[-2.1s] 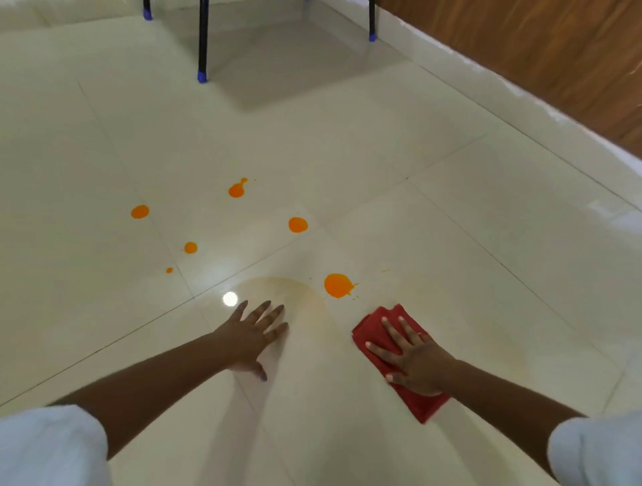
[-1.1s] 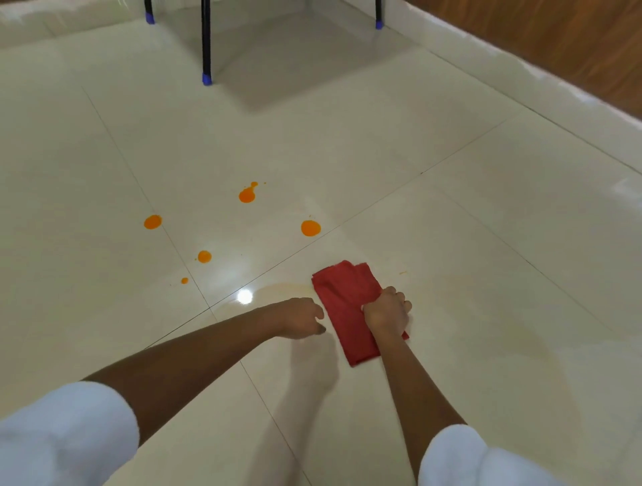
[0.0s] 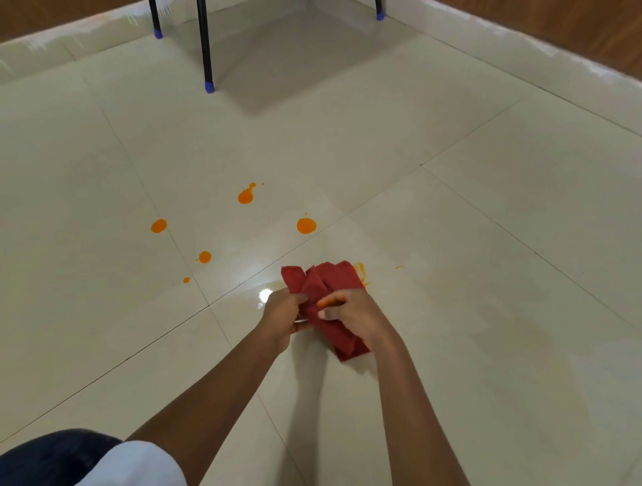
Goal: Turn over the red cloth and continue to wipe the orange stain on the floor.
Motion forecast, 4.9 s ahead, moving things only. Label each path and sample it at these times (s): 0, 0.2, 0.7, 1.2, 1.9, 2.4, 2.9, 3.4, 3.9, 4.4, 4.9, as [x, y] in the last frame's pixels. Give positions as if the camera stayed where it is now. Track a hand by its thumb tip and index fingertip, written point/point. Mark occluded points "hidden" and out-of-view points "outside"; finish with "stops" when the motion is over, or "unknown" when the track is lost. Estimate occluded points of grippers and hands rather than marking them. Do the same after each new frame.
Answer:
red cloth: [331, 301] [331, 304] [318, 322] [327, 323] [304, 319] [326, 291] [396, 261] [419, 274] [401, 305] [498, 263] [505, 280]
left hand: [308, 295]/[316, 293] [294, 292]/[304, 293] [258, 326]/[261, 323] [318, 295]/[303, 290] [254, 293]/[256, 291] [281, 341]/[251, 283] [321, 345]/[287, 278] [324, 346]/[290, 276] [353, 335]/[329, 267] [396, 302]/[376, 243] [400, 299]/[379, 240]
right hand: [318, 314]/[316, 308] [322, 319]/[318, 320] [351, 323]/[349, 324] [333, 343]/[332, 349] [339, 341]/[336, 346] [300, 298]/[294, 280] [372, 257]/[375, 237] [395, 263]/[402, 243] [383, 297]/[388, 276] [485, 246]/[505, 232] [485, 261]/[497, 246]

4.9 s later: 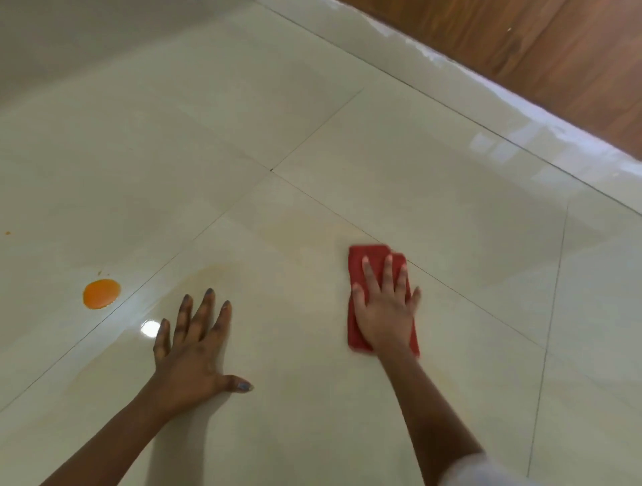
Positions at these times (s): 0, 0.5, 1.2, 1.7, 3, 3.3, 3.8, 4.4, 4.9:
red cloth: [381, 300] [434, 354] [389, 272] [316, 260] [143, 399] [52, 402] outside outside outside
left hand: [256, 385]/[218, 292] [331, 413]/[292, 303] [338, 408]/[305, 301] [193, 420]/[152, 359] outside outside outside outside outside
right hand: [357, 284]/[368, 258] [412, 334]/[423, 307] [365, 261]/[372, 236] [288, 248]/[299, 220] [95, 416]/[102, 368] outside/[5, 374] outside outside outside

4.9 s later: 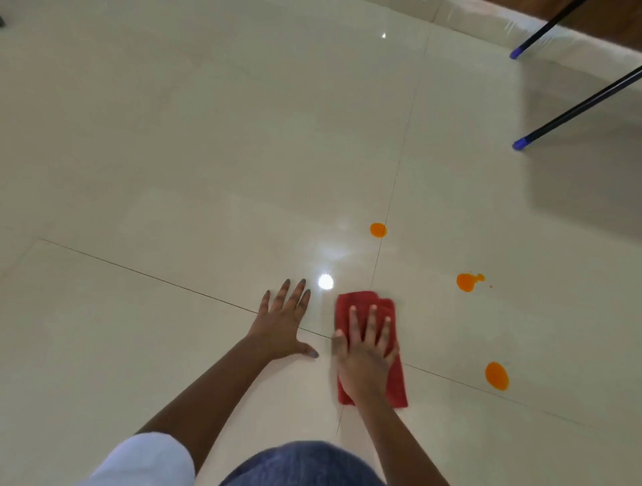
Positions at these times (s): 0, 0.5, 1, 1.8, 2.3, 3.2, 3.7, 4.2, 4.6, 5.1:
red cloth: [369, 350] [359, 276] [373, 233] [351, 256] [395, 237] [420, 313] [505, 383] [522, 358] [518, 338] [519, 312]
left hand: [320, 354]/[307, 284] [301, 321]/[292, 247] [317, 288]/[298, 225] [317, 287]/[296, 224] [304, 282]/[285, 221] [349, 326]/[344, 257] [387, 355]/[387, 281] [387, 355]/[388, 282] [387, 341]/[388, 270] [396, 340]/[388, 269]
right hand: [340, 331]/[356, 306] [324, 259]/[318, 238] [343, 215]/[340, 197] [318, 235]/[316, 218] [373, 215]/[383, 196] [394, 292]/[400, 267] [479, 350]/[489, 330] [500, 327]/[512, 307] [495, 308]/[504, 290] [495, 286]/[500, 266]

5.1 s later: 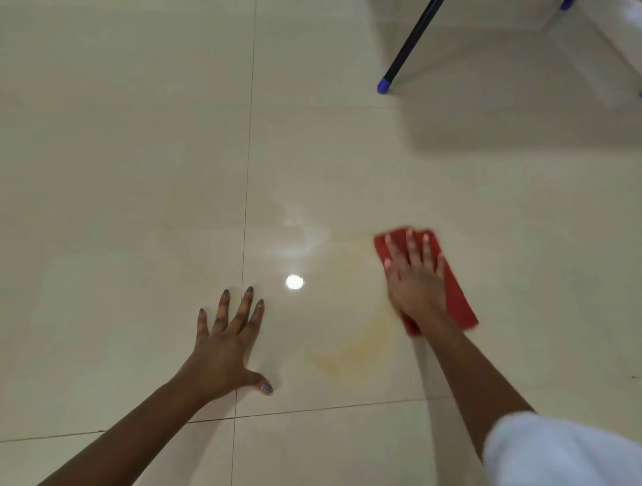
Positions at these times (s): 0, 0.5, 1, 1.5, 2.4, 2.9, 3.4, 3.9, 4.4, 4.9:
red cloth: [424, 282] [395, 310] [418, 316] [386, 214] [479, 252] [480, 286] [379, 313] [306, 214] [246, 360] [262, 400]
left hand: [274, 390]/[253, 294] [269, 381]/[244, 290] [284, 364]/[261, 276] [278, 332]/[245, 258] [287, 339]/[251, 262] [342, 348]/[304, 266] [294, 338]/[264, 259] [235, 344]/[203, 264] [168, 428]/[152, 343] [153, 436]/[150, 395]
right hand: [390, 261]/[392, 235] [357, 294]/[356, 264] [384, 296]/[387, 265] [355, 200]/[357, 176] [449, 228]/[453, 206] [450, 263]/[446, 240] [345, 296]/[350, 265] [274, 208]/[274, 185] [210, 370]/[198, 339] [233, 422]/[212, 382]

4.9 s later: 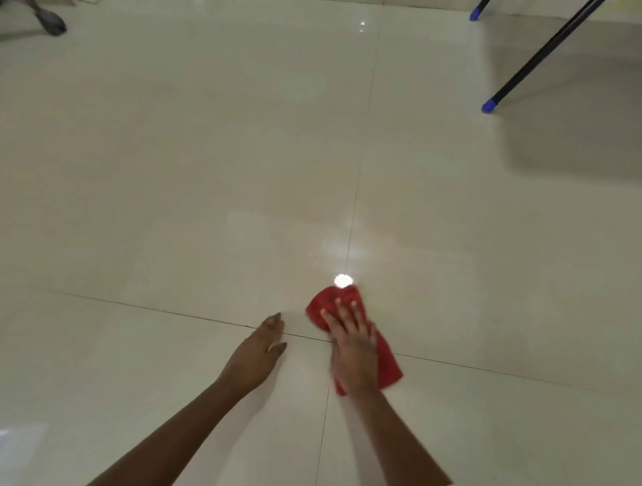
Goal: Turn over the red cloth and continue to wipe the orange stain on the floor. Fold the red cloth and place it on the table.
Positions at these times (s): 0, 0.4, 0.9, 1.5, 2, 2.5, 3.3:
red cloth: [355, 339] [295, 324] hidden hidden hidden hidden hidden
left hand: [284, 337]/[280, 312] [271, 291]/[306, 301] unknown
right hand: [331, 349]/[321, 316] [291, 296]/[280, 255] unknown

